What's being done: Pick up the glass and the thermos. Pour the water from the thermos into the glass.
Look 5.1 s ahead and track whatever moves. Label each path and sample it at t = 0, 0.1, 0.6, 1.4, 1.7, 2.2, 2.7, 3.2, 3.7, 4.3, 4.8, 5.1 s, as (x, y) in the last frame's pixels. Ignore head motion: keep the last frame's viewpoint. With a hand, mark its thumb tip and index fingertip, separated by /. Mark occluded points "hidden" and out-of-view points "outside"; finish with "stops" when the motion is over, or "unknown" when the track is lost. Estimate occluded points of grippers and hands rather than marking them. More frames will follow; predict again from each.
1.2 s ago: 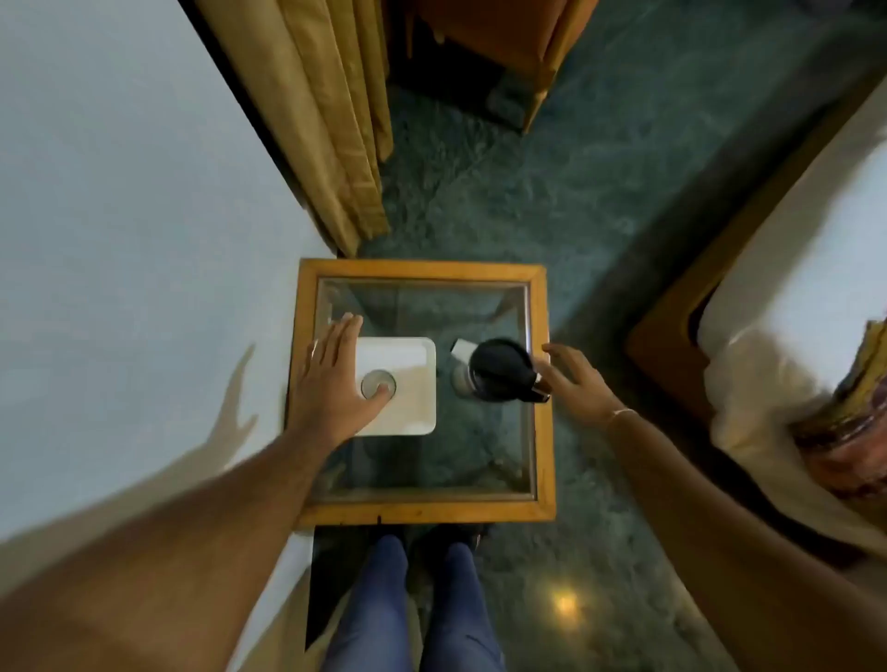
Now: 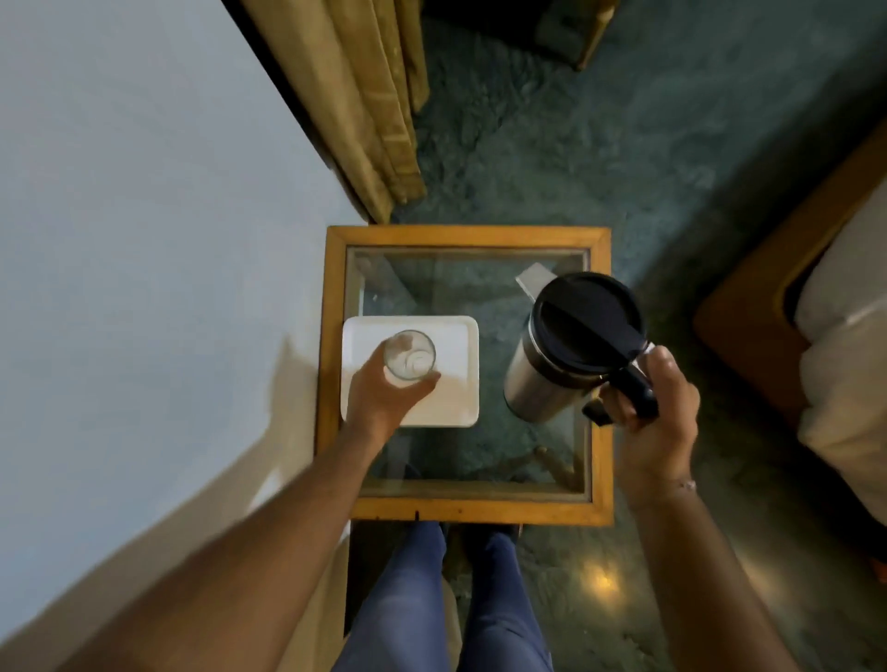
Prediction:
steel thermos with black lid and handle: (571, 349) (603, 335) hidden hidden hidden hidden hidden hidden hidden hidden hidden hidden
right hand: (646, 357)/(621, 402) (725, 328)/(699, 397) unknown

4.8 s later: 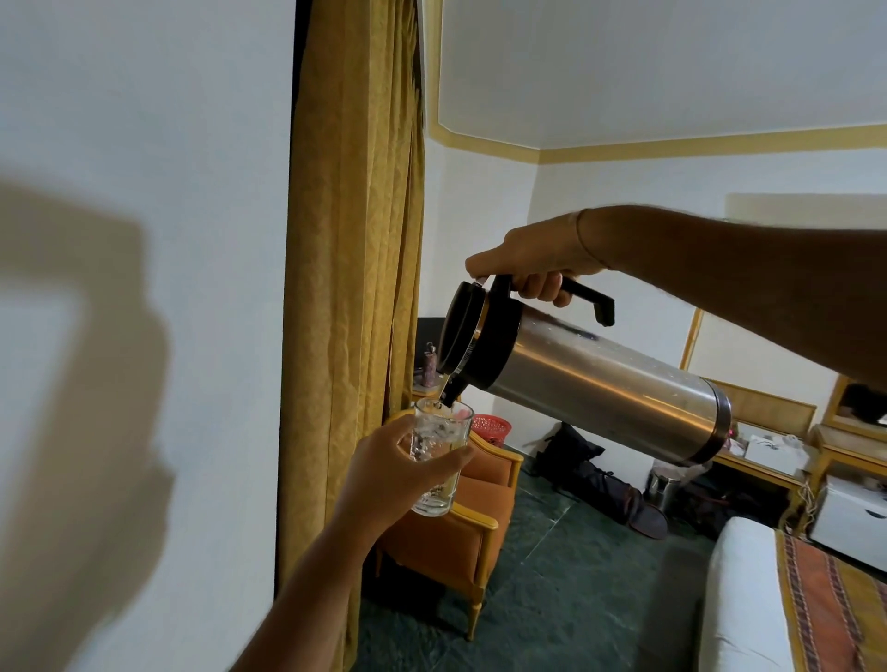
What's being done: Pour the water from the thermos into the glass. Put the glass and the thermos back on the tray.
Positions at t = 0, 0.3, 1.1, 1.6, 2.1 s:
clear drinking glass: (438, 457) (436, 451) (400, 577) outside outside
steel thermos with black lid and handle: (585, 380) (577, 390) (525, 582) outside outside
left hand: (471, 449)/(439, 425) (469, 443)/(442, 423) (427, 601)/(407, 567) outside outside
right hand: (475, 276)/(519, 281) (492, 264)/(540, 283) (577, 515)/(577, 552) outside outside

